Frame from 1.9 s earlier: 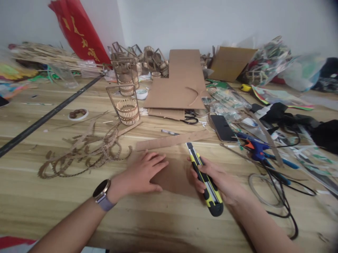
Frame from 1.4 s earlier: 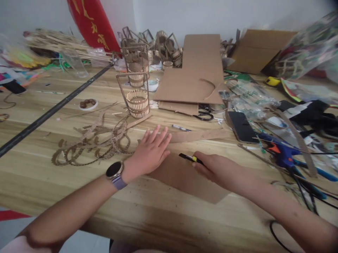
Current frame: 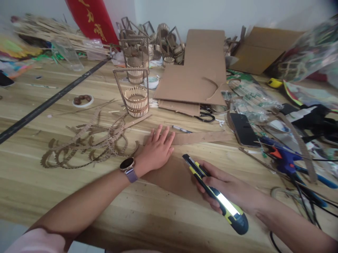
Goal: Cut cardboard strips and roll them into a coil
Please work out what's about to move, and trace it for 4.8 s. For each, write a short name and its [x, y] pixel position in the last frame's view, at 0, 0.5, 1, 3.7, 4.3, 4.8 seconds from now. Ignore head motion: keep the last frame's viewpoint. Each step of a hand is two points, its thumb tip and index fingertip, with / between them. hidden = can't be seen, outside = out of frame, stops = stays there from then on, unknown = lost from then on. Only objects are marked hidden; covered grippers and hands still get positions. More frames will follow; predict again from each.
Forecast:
yellow and black utility knife: [215, 195] [188, 161] [184, 161] [186, 164] [194, 167] [200, 169]
right hand: [198, 181]/[195, 175] [189, 164]/[189, 164] [186, 163]/[188, 164] [206, 166]/[195, 168] [214, 170]/[201, 169] [218, 172]/[206, 171]

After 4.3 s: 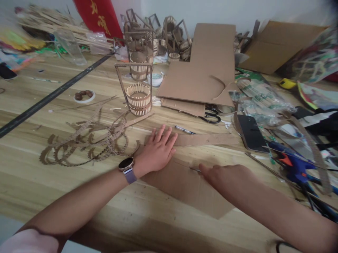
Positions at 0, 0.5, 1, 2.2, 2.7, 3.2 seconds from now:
yellow and black utility knife: [196, 170] [202, 173] [210, 176] hidden hidden [237, 182]
right hand: [218, 175]/[204, 173] [222, 177]/[209, 175] [235, 182]/[215, 176] unknown

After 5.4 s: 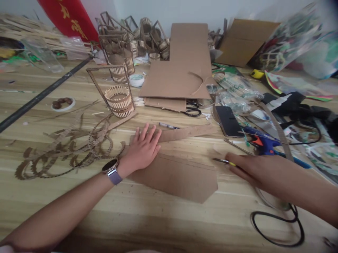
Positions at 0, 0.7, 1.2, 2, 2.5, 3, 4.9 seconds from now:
yellow and black utility knife: hidden [166, 158] [193, 166] [250, 184] [263, 188] [220, 142] [179, 165]
wide cardboard piece with printed side: [166, 172] [166, 174] [165, 172] [172, 176] [190, 144] [180, 140] hidden
left hand: [158, 146]/[159, 132] [159, 146]/[160, 131] [159, 146]/[160, 132] [167, 192]/[173, 156] [174, 144]/[171, 149] [173, 155]/[175, 132] unknown

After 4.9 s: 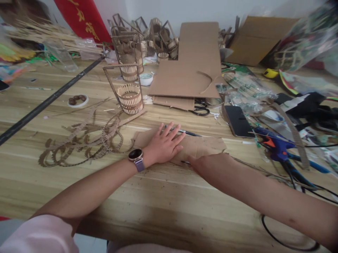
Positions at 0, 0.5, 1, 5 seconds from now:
yellow and black utility knife: [186, 162] [189, 164] [192, 165] [230, 170]
right hand: [206, 162]/[197, 166] [210, 164]/[200, 168] [213, 165]/[202, 168] [229, 171]/[220, 166]

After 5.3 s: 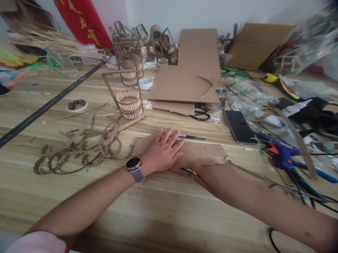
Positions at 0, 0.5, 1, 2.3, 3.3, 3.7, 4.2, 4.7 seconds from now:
yellow and black utility knife: [192, 172] [184, 169] [268, 189] [271, 190] stops
wide cardboard piece with printed side: [184, 157] [184, 156] [184, 160] [178, 181] [181, 176] [183, 177] [182, 173] [181, 168]
left hand: [182, 154]/[183, 140] [182, 154]/[184, 140] [181, 154]/[180, 141] [134, 167]/[137, 163] [163, 187]/[164, 187] [169, 191]/[164, 186] [167, 179]/[167, 179] [184, 196]/[190, 193]
right hand: [196, 174]/[195, 174] [199, 168]/[193, 172] [267, 186]/[259, 184] [210, 202]/[197, 192] [192, 200]/[191, 193] [212, 202]/[217, 200] [210, 191]/[214, 192] [203, 180]/[206, 182]

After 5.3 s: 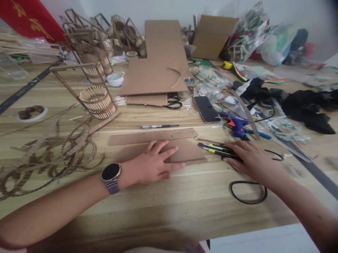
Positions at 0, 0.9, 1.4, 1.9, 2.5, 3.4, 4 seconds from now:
yellow and black utility knife: [222, 151] [242, 174] [234, 175] [214, 165] [213, 165] [212, 175] [217, 161]
wide cardboard piece with printed side: [161, 153] [153, 154] [154, 154] [152, 152] [151, 151] [150, 152] [146, 160]
left hand: [171, 176]/[183, 167] [155, 170]/[169, 166] [155, 171]/[169, 166] [171, 164]/[166, 169] [176, 165]/[180, 165] [177, 165]/[178, 164] [183, 164]/[195, 150]
right hand: [223, 157]/[222, 148] [241, 167]/[231, 164] [225, 165]/[232, 185] [217, 173]/[210, 154] [216, 172]/[206, 158] [215, 180]/[205, 165] [218, 168]/[209, 154]

